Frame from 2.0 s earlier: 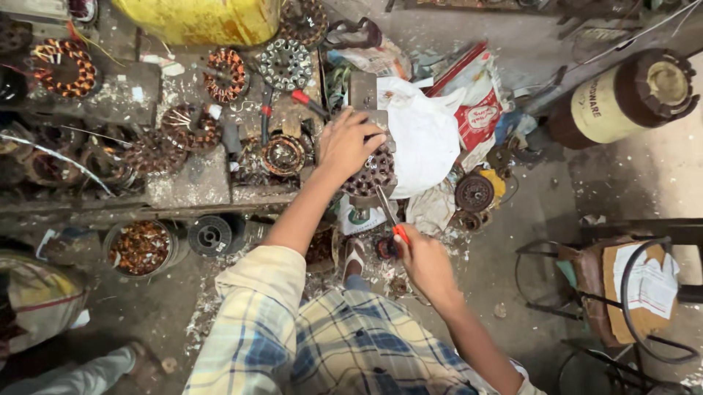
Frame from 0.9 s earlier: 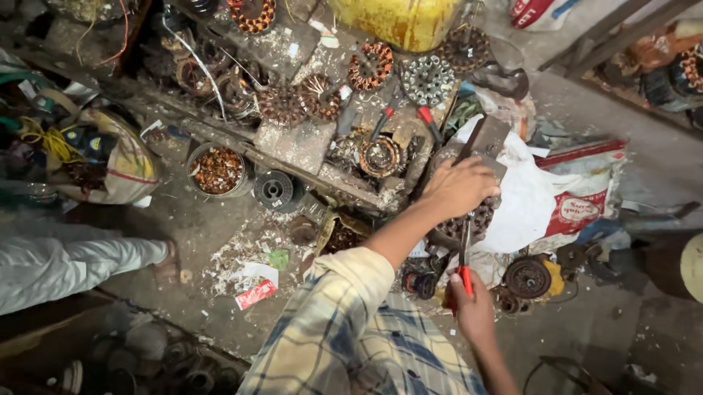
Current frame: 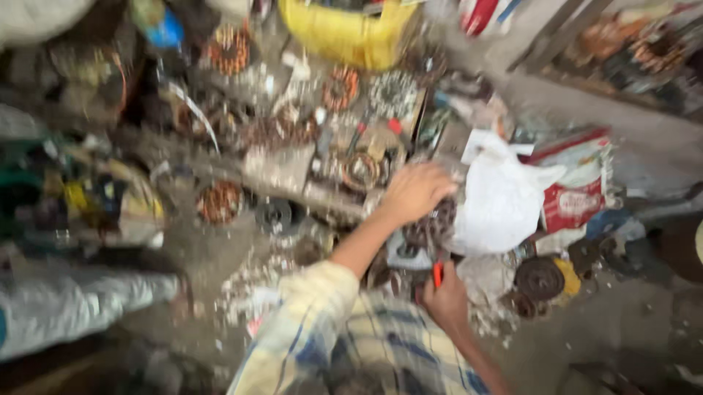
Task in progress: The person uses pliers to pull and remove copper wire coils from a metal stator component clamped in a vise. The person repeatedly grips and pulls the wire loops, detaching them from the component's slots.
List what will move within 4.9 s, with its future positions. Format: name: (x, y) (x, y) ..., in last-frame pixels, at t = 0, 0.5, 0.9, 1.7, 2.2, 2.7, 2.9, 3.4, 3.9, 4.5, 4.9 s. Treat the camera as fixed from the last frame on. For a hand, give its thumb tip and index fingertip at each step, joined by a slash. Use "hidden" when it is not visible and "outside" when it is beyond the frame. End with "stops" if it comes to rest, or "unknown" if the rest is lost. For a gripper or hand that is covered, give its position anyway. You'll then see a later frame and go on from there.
red-handled long-nose pliers: (437, 267) (435, 261) (435, 261) (440, 290) (425, 264) (446, 261) (455, 264) (421, 307) (423, 318) (448, 274) (445, 270)
left hand: (452, 189)/(447, 187) (455, 187)/(449, 183) (454, 185)/(448, 182) (455, 185)/(449, 182) (451, 186)/(446, 185) (455, 185)/(451, 184) (460, 185)/(456, 185) (457, 186)/(457, 184) (449, 183)/(446, 178) (467, 189)/(462, 185) (467, 192)/(464, 187)
right hand: (433, 274)/(439, 266) (431, 270)/(425, 276) (429, 266)/(433, 262) (441, 294)/(423, 289) (428, 266)/(406, 264) (438, 272)/(438, 274) (462, 275)/(461, 266) (420, 307)/(412, 290) (407, 332)/(413, 326) (447, 290)/(452, 286) (444, 291)/(451, 284)

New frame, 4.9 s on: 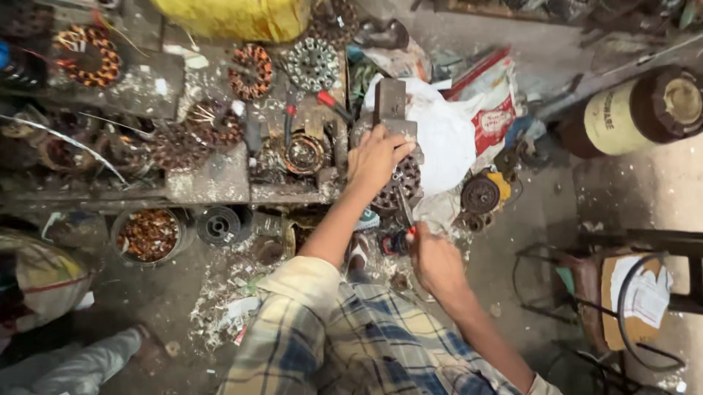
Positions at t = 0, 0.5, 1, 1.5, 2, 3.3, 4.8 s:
red-handled long-nose pliers: (410, 227) (405, 225) (401, 223) (390, 221) (388, 219) (389, 224) (402, 260)
left hand: (412, 149)/(406, 144) (409, 147)/(402, 141) (406, 143)/(397, 140) (402, 149)/(393, 143) (398, 140)/(388, 136) (396, 139)/(386, 138) (373, 132)/(363, 135)
right hand: (415, 246)/(419, 237) (404, 233)/(405, 233) (402, 231)/(401, 222) (384, 230)/(381, 234) (382, 224)/(385, 227) (389, 224)/(383, 232) (398, 264)/(395, 267)

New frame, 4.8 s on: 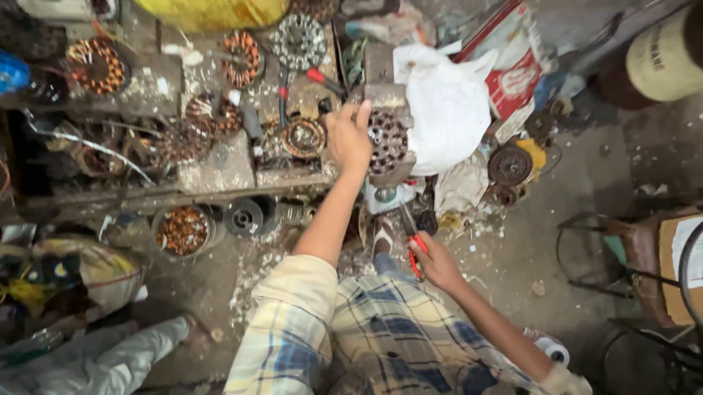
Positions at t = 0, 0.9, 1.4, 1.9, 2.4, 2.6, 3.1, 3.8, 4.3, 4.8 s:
red-handled long-nose pliers: (415, 236) (421, 190) (416, 194) (411, 194) (405, 189) (407, 187) (395, 207) (391, 195) (398, 191) (402, 200)
left hand: (368, 104)/(360, 110) (398, 106)/(390, 108) (393, 105)/(386, 108) (393, 110)/(383, 115) (386, 107)/(376, 111) (384, 103)/(374, 106) (381, 102)/(371, 107) (366, 109)/(355, 117) (377, 106)/(365, 110) (383, 112)/(376, 114)
right hand: (410, 240)/(408, 244) (427, 205)/(435, 198) (415, 203)/(422, 198) (410, 212)/(417, 194) (402, 198)/(409, 187) (404, 199)/(406, 188) (409, 214)/(377, 211) (387, 208)/(386, 212) (395, 205)/(391, 207) (406, 214)/(405, 206)

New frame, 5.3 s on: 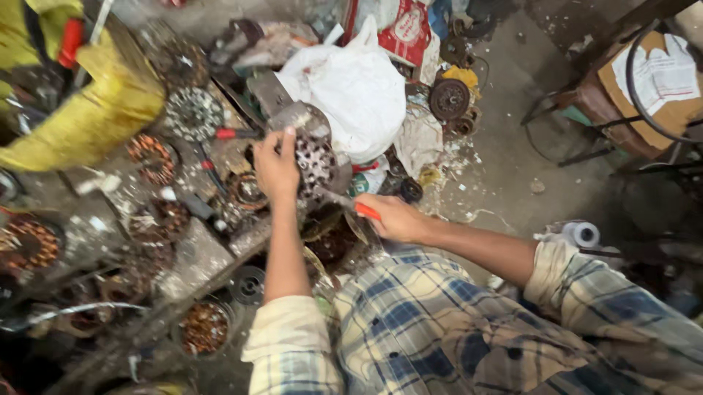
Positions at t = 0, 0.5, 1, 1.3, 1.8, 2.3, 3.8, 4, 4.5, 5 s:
red-handled long-nose pliers: (357, 207) (382, 247) (405, 213) (368, 202) (353, 206) (352, 210) (364, 240) (369, 249) (388, 223) (358, 201)
left hand: (291, 130)/(287, 137) (293, 135)/(288, 142) (284, 139)/(282, 146) (297, 132)/(288, 135) (296, 143)/(290, 149) (296, 141)/(293, 153) (294, 133)/(291, 140) (296, 137)/(292, 145) (283, 137)/(281, 143) (296, 132)/(292, 135)
right hand: (371, 218)/(357, 201) (385, 249)/(378, 244) (398, 217)/(401, 225) (373, 210)/(377, 203) (374, 222)/(374, 214) (368, 225)/(369, 215) (373, 242)/(362, 241) (374, 254)/(373, 252) (388, 225)/(389, 222) (374, 214)/(379, 206)

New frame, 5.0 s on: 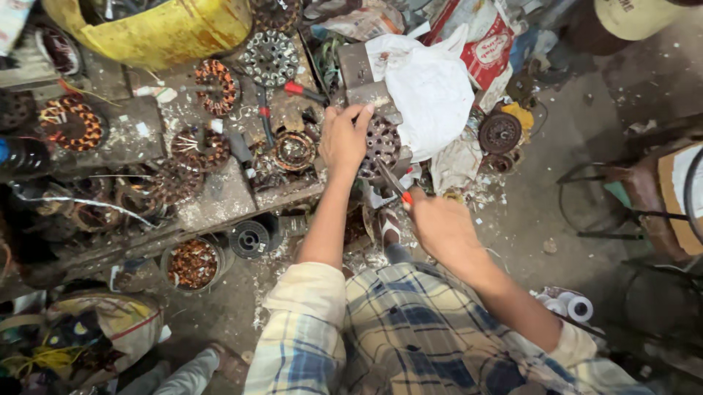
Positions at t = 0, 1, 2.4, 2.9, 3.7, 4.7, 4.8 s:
red-handled long-nose pliers: (404, 195) (404, 203) (390, 193) (398, 185) (378, 202) (415, 174) (417, 166)
left hand: (370, 109)/(363, 110) (372, 116)/(367, 119) (368, 102)/(360, 103) (350, 105)/(345, 109) (345, 107)/(339, 114) (358, 115)/(354, 112) (360, 111)/(354, 107)
right hand: (416, 214)/(423, 208) (400, 212)/(408, 210) (388, 206)/(381, 203) (393, 197)/(390, 195) (386, 200)/(361, 205) (425, 185)/(426, 183) (429, 172)/(423, 165)

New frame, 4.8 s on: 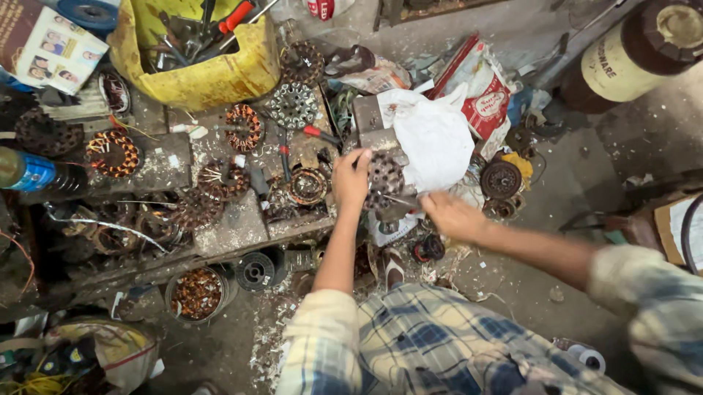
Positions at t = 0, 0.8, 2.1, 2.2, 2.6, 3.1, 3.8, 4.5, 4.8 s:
red-handled long-nose pliers: (421, 204) (417, 290) (441, 193) (436, 195) (434, 192) (426, 210) (426, 205) (412, 221) (411, 215)
left hand: (369, 153)/(364, 150) (364, 157)/(358, 155) (380, 145)/(376, 146) (381, 140)/(377, 141) (375, 139)/(369, 142) (371, 150)/(366, 150) (364, 144)/(359, 146) (358, 147)/(353, 148) (359, 147)/(355, 147)
right hand: (432, 211)/(426, 204) (418, 302)/(417, 293) (446, 206)/(444, 194) (440, 204)/(437, 190) (437, 200)/(438, 191) (427, 216)/(427, 207) (427, 214)/(424, 207) (422, 220)/(395, 224) (420, 214)/(395, 220)

